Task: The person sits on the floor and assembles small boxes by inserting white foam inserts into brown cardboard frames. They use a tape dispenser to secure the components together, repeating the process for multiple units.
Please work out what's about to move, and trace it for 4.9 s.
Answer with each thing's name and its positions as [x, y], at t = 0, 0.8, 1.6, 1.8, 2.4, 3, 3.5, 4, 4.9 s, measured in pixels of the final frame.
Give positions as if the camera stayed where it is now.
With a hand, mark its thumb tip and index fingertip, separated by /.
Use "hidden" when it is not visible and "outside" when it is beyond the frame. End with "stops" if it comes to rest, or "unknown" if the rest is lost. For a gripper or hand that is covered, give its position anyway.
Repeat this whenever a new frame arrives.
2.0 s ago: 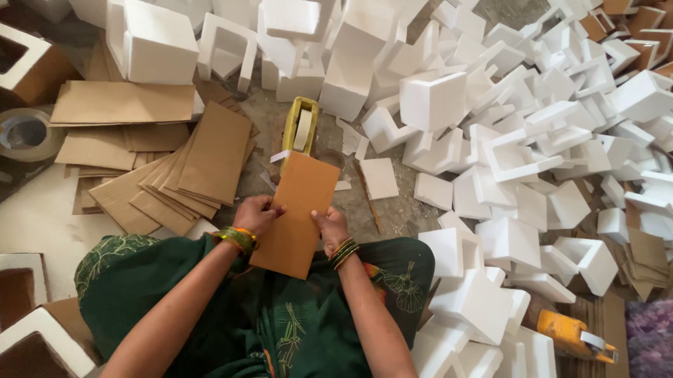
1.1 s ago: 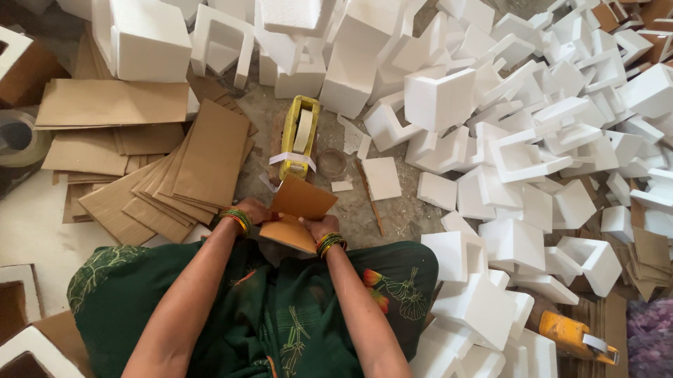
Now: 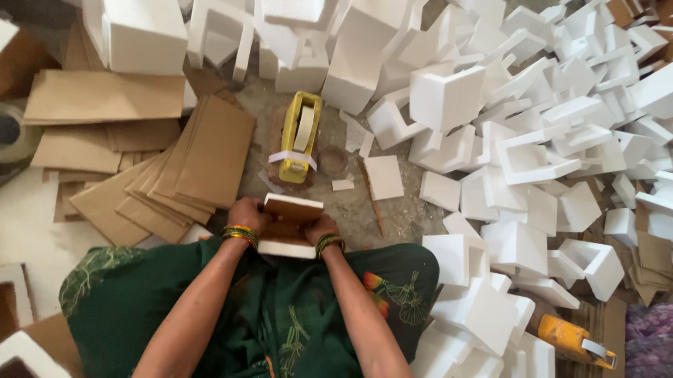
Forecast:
white U-shaped foam insert: [290, 229] [293, 225] [294, 226] [294, 225] [294, 212] stops
left hand: [278, 218]/[266, 211] [276, 212]/[267, 209] [273, 211]/[270, 209] [281, 216]/[271, 209] [292, 244]/[297, 226] [288, 241]/[295, 219] [289, 242]/[292, 235] stops
right hand: [299, 227]/[309, 225] [300, 218]/[311, 217] [306, 215]/[319, 205] [304, 216]/[318, 206] [320, 217]/[329, 205] [284, 250]/[302, 224] [307, 206]/[318, 187] [312, 209]/[317, 206] [325, 220]/[332, 200]

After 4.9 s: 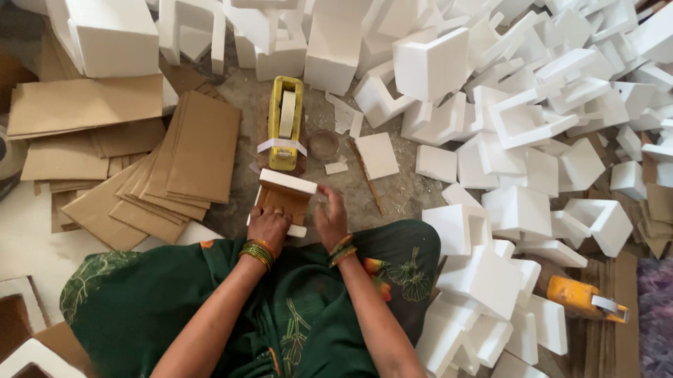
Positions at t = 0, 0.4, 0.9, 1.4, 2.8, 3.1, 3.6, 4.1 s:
white U-shaped foam insert: [283, 203] [282, 208] [282, 236] [290, 249] [429, 209] [421, 212] [431, 217] [469, 245]
short orange-brown cardboard liner: [282, 203] [282, 209] [277, 236] [286, 250] [461, 191] [453, 194] [466, 197] [429, 247]
long brown cardboard sheet: [65, 160] [65, 160] [65, 160] [65, 160] [65, 160] [61, 152] outside [308, 201]
left hand: [281, 228]/[287, 221] [288, 227]/[276, 194] [268, 214]/[267, 203] [281, 232]/[279, 213] [71, 167]/[6, 174] [34, 158]/[15, 172] outside [193, 195]/[191, 198]
right hand: [317, 205]/[322, 185] [305, 236]/[296, 221] [317, 279]/[304, 255] [307, 240]/[304, 212] [433, 226]/[438, 216] [431, 228]/[436, 215] [445, 233]/[446, 222] [457, 258]/[454, 239]

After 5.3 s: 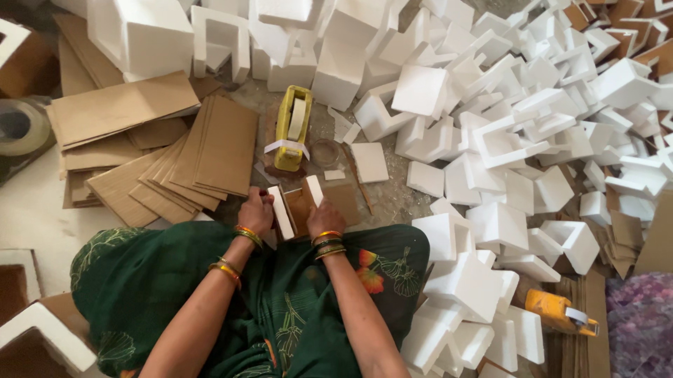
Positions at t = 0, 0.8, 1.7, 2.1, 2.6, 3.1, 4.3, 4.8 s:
white U-shaped foam insert: [298, 207] [294, 210] [284, 216] [289, 214] [285, 209] stops
short orange-brown cardboard liner: [299, 209] [297, 213] [279, 215] [286, 215] stops
long brown cardboard sheet: [334, 207] [329, 204] [283, 239] [287, 246] [281, 240] stops
left hand: [269, 199]/[260, 193] [277, 221]/[288, 220] [295, 234]/[300, 218] [262, 183]/[257, 175] [283, 174]/[279, 173] [274, 168]/[276, 169] [287, 190]/[293, 176] [289, 193]/[292, 182]
right hand: [311, 208]/[323, 207] [337, 193]/[343, 196] [294, 207]/[301, 193] [294, 203]/[291, 186] [292, 195]/[311, 170] [294, 193]/[304, 173] [291, 195]/[299, 186] [290, 146]/[293, 149]

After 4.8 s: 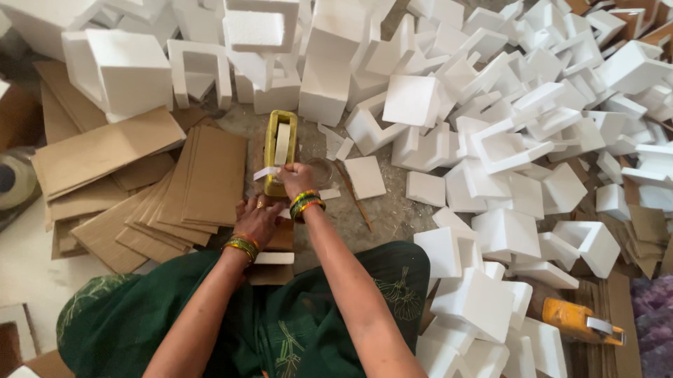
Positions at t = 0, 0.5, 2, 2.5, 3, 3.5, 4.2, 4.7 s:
long brown cardboard sheet: [269, 274] [274, 270] [268, 279] [272, 270] [283, 274] stops
left hand: [279, 218]/[282, 206] [281, 220]/[278, 200] [276, 222]/[277, 199] [276, 214]/[275, 189] [276, 217]/[275, 195] [282, 221]/[279, 201] [285, 225]/[273, 205] [285, 227]/[287, 202]
right hand: [277, 169]/[281, 170] [286, 227]/[286, 221] [290, 229]/[290, 209] [287, 219]/[290, 200] [316, 202]/[300, 191] [292, 182]/[293, 190] [280, 187]/[282, 196] [286, 204]/[286, 206]

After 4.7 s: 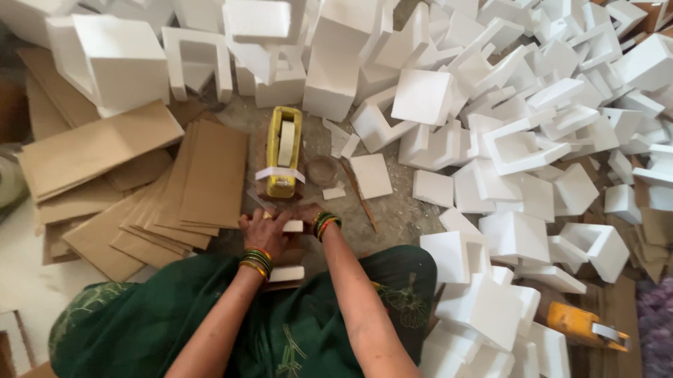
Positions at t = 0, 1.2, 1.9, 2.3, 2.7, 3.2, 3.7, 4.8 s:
white U-shaped foam insert: [282, 250] [286, 243] [286, 244] [287, 239] [285, 240] [284, 243] [288, 243] [298, 260]
short orange-brown cardboard liner: [289, 252] [286, 243] [286, 243] [282, 237] [274, 242] [280, 242] [289, 243] [305, 276]
left hand: [285, 238]/[288, 212] [271, 231]/[261, 202] [254, 228]/[269, 208] [260, 225]/[269, 204] [267, 225]/[268, 204] [267, 228]/[272, 209] [269, 229]/[273, 209] [305, 245]/[304, 218]
right hand: [286, 211]/[285, 212] [302, 233]/[298, 211] [287, 179]/[292, 179] [277, 241]/[278, 235] [273, 237]/[274, 237] [286, 212]/[293, 210] [278, 207]/[293, 203] [303, 249]/[304, 205]

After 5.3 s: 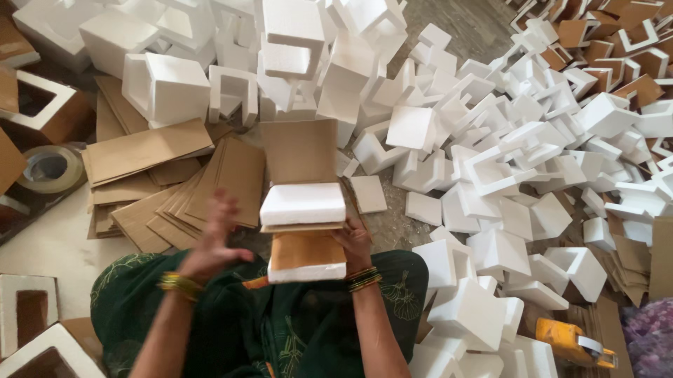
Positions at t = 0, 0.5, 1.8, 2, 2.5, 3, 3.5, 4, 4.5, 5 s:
white U-shaped foam insert: [304, 229] [304, 263] [281, 236] [283, 236] [280, 237] [282, 242] [282, 244] [279, 246] [284, 246] [298, 247]
short orange-brown cardboard liner: [305, 248] [302, 261] [283, 238] [286, 236] [281, 239] [287, 245] [287, 246] [283, 248] [285, 247] [294, 247]
long brown cardboard sheet: [301, 154] [307, 216] [283, 208] [287, 207] hidden hidden hidden hidden [285, 258] [299, 233]
left hand: [253, 259]/[224, 184] [284, 244]/[277, 208] [281, 216]/[288, 205] [282, 219]/[290, 209] [276, 221]/[284, 209] [297, 231]/[284, 213] [295, 231]/[282, 213] [276, 229]/[277, 212] [274, 229]/[280, 206] [269, 230]/[279, 214]
right hand: [330, 228]/[333, 213] [316, 236]/[318, 217] [294, 226]/[295, 209] [304, 185]/[303, 182] [296, 247]/[295, 244] [299, 242]/[303, 236] [290, 212]/[293, 218] [299, 238]/[294, 224] [293, 236]/[292, 233] [319, 235]/[312, 225]

